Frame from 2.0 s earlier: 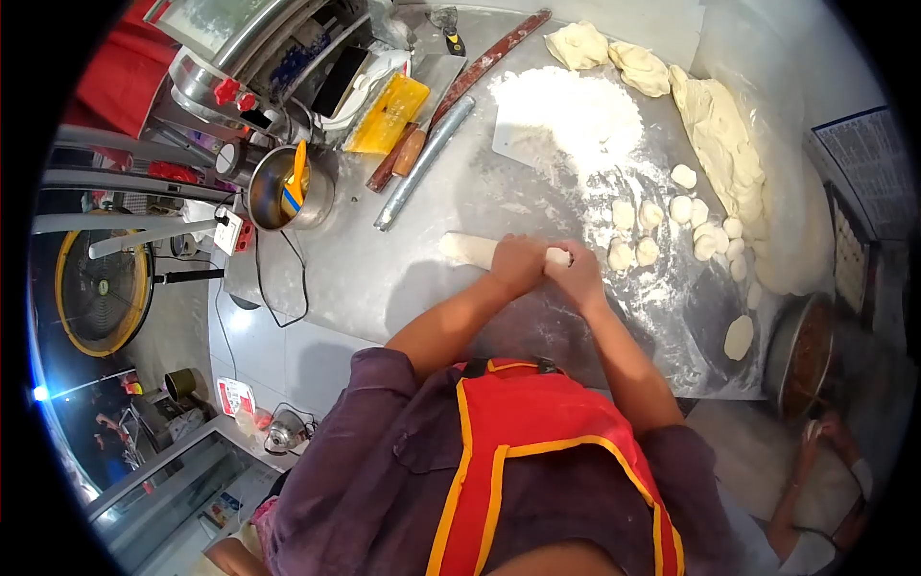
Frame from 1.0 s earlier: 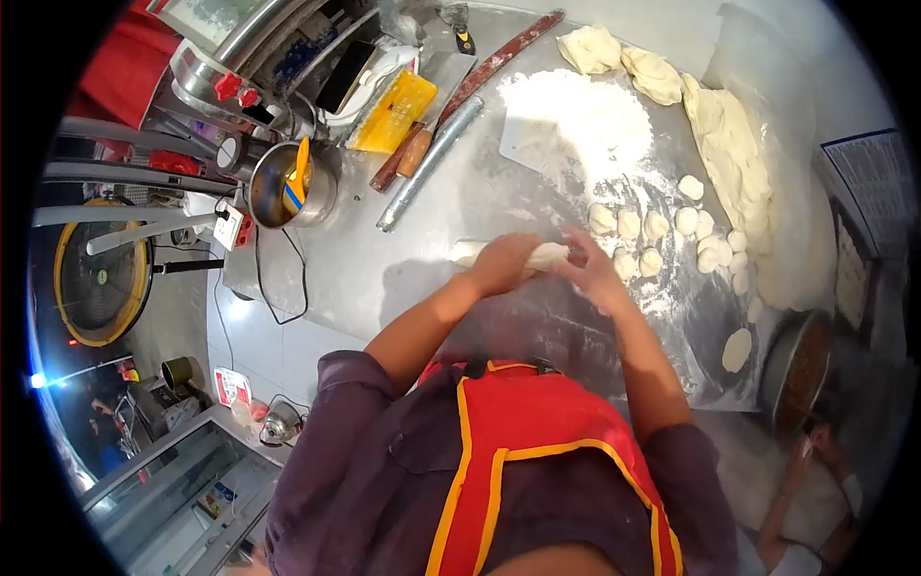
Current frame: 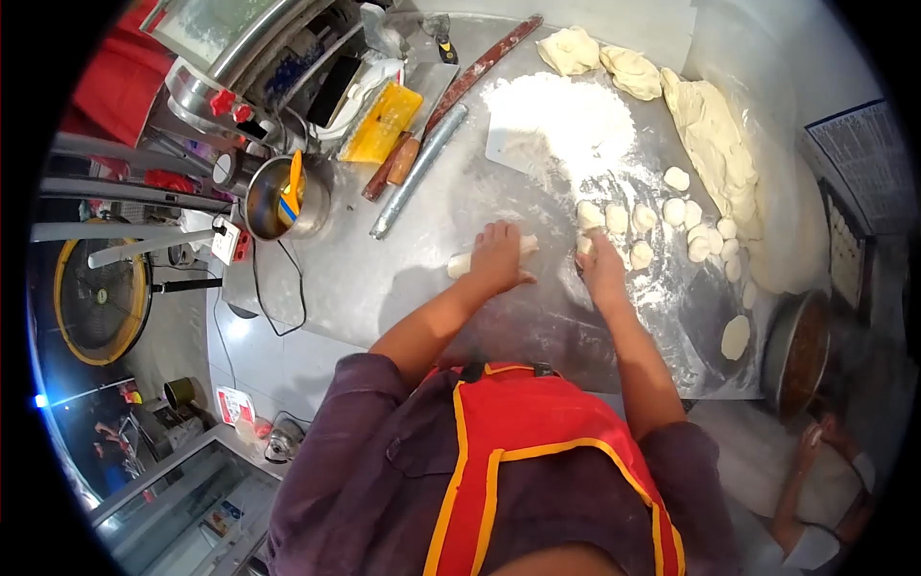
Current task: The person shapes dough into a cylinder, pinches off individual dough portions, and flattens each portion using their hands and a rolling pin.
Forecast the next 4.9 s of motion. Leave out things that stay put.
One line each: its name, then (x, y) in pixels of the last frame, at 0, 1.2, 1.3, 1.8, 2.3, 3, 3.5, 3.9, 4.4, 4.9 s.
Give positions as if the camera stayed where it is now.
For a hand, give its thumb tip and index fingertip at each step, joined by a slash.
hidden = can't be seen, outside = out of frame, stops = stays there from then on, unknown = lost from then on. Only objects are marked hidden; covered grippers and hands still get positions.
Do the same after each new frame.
dough log: (491, 256) (467, 247) (470, 245) (504, 259) (502, 269) (474, 256) (499, 266) (502, 270) (469, 253) (513, 266)
left hand: (531, 276)/(517, 238) (511, 254)/(495, 228) (505, 261)/(488, 223) (518, 268)/(509, 249) (516, 271)/(511, 268) (479, 270)/(465, 247) (501, 271)/(495, 263) (503, 273)/(488, 274) (477, 266)/(467, 237) (522, 287)/(513, 257)
right hand: (576, 258)/(587, 240) (544, 230)/(545, 215) (548, 214)/(558, 195) (507, 264)/(507, 243) (519, 269)/(520, 255) (530, 259)/(539, 225) (498, 273)/(497, 257) (498, 279)/(497, 272) (512, 218)/(519, 190) (506, 269)/(507, 260)

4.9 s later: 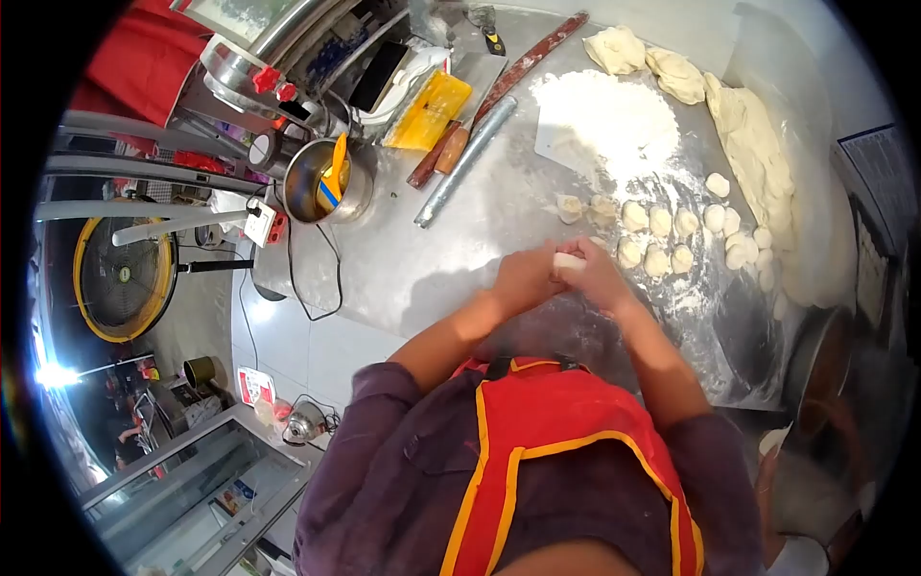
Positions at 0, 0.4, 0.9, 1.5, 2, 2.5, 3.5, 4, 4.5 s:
dough log: (561, 262) (562, 277) (502, 268) (506, 279) (576, 270) hidden hidden hidden hidden
small dough portion: hidden hidden (576, 274) (559, 243) stops
left hand: (569, 284)/(561, 254) (554, 289)/(546, 288) (509, 279)/(494, 281) (521, 282)/(505, 284) (558, 254)/(572, 263) (619, 246)/(637, 250) (647, 274)/(645, 283) (641, 243)/(637, 247) (650, 249)/(649, 258)
right hand: (556, 265)/(556, 256) (559, 285)/(564, 275) (568, 283)/(566, 271) (553, 275)/(561, 251) (583, 274)/(580, 268) (624, 237)/(641, 215) (674, 252)/(672, 247) (665, 221)/(665, 218) (679, 238)/(674, 235)

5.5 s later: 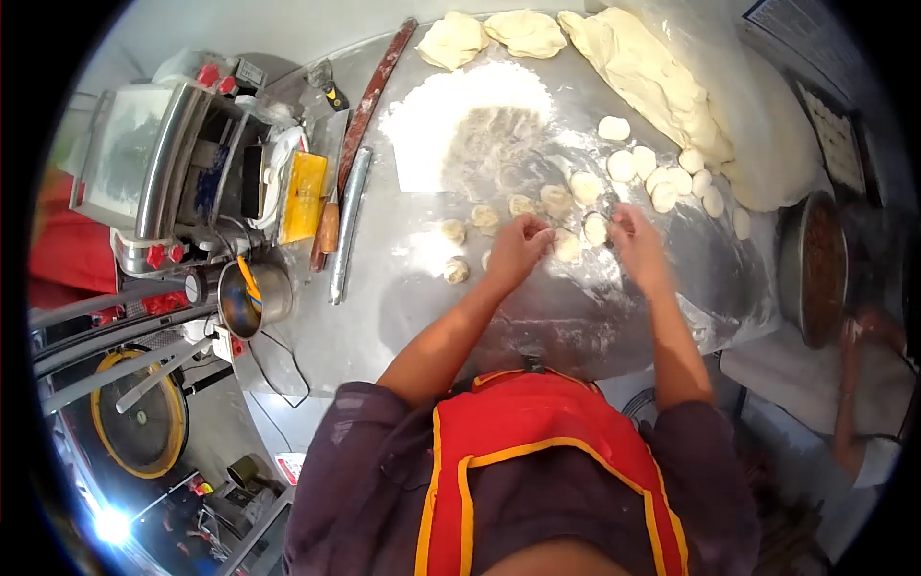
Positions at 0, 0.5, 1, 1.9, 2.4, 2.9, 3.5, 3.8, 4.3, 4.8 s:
left hand: (550, 232)/(545, 233) (516, 221)/(514, 223) (468, 219)/(471, 221) (405, 247)/(408, 252) (397, 260)/(401, 263) (420, 253)/(421, 255) (449, 242)/(451, 240) (476, 248)/(474, 250) (488, 249)/(489, 249) (515, 306)/(520, 313)
right hand: (613, 231)/(618, 201) (597, 245)/(608, 224) (525, 221)/(517, 197) (455, 250)/(437, 225) (434, 262)/(427, 235) (460, 285)/(449, 266) (461, 291)/(455, 272) (536, 265)/(524, 235) (527, 267)/(530, 238) (521, 314)/(523, 306)

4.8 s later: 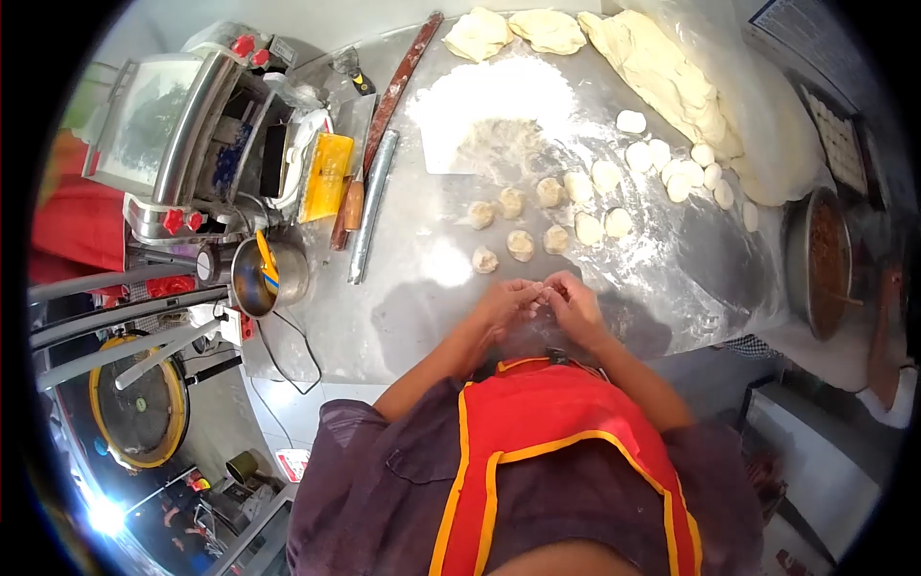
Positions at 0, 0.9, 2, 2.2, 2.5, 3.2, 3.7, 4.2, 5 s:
left hand: (540, 285)/(544, 292) (476, 209)/(471, 210) (422, 235)/(414, 226) (425, 233)/(415, 223) (425, 232)/(413, 220) (425, 237)/(415, 227) (426, 237)/(416, 228) (427, 237)/(417, 228) (509, 230)/(487, 197)
right hand: (546, 292)/(547, 285) (605, 228)/(605, 227) (578, 167)/(581, 188) (533, 142)/(548, 126) (480, 124)/(494, 98) (590, 180)/(578, 168) (512, 247)/(489, 238) (621, 218)/(613, 203) (590, 198)/(595, 167)

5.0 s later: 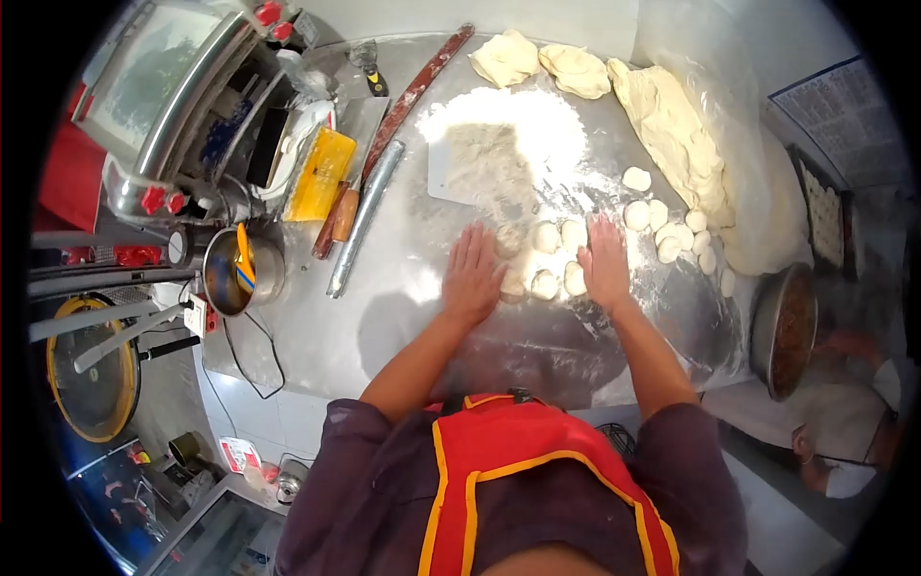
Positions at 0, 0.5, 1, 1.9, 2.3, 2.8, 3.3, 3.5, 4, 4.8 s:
small dough portion: hidden hidden hidden (601, 225) (611, 242) hidden hidden hidden hidden hidden
small dough portion: (606, 278) (606, 278) (606, 278) (606, 278) (606, 278) (606, 277) (575, 275) (584, 295) hidden hidden
left hand: (503, 271)/(487, 234) (520, 266)/(502, 224) (524, 265)/(520, 226) (484, 235)/(474, 227) (497, 263)/(487, 239) (578, 245)/(574, 222) (551, 304)/(545, 274) (560, 319)/(558, 287) (476, 280)/(468, 253) (585, 283)/(582, 245)
right hand: (586, 250)/(596, 220) (568, 235)/(582, 210) (529, 234)/(553, 206) (593, 237)/(607, 216) (609, 257)/(629, 240) (607, 273)/(622, 262) (574, 288)/(585, 267) (585, 311)/(596, 295) (555, 285)/(561, 265) (663, 293)/(682, 287)

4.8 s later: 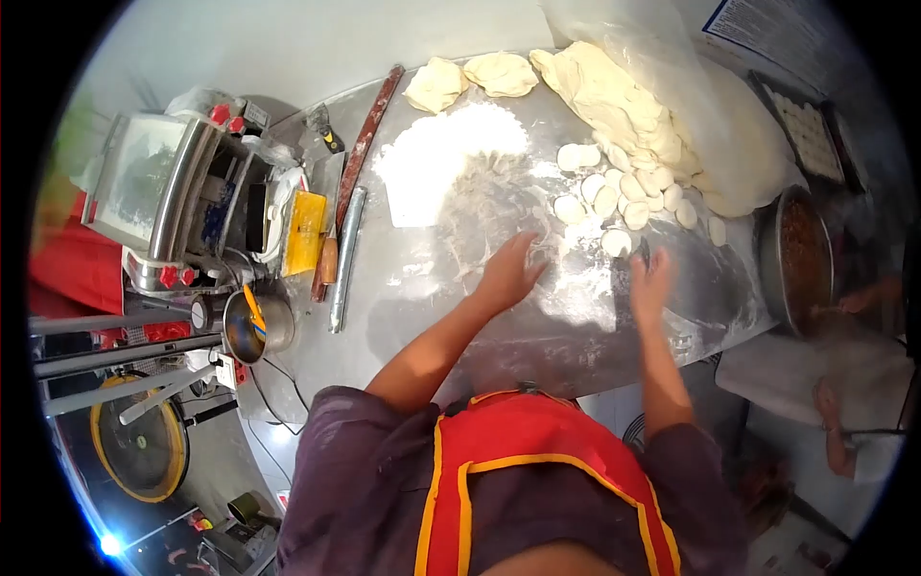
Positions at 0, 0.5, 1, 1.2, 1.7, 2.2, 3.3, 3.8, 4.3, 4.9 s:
left hand: (544, 268)/(533, 233) (490, 341)/(480, 305) (496, 253)/(500, 218) (490, 210)/(481, 182) (492, 202)/(477, 198) (499, 199)/(520, 187) (673, 461)/(663, 458) (630, 518)/(614, 513) (592, 527)/(578, 522) (627, 485)/(613, 481)
right hand: (637, 259)/(658, 247) (466, 235)/(489, 207) (572, 291)/(590, 259) (563, 266)/(578, 239) (546, 112)/(531, 119) (517, 163)/(536, 141) (523, 540)/(521, 537) (375, 483)/(376, 485) (392, 491)/(393, 489) (439, 537)/(437, 532)

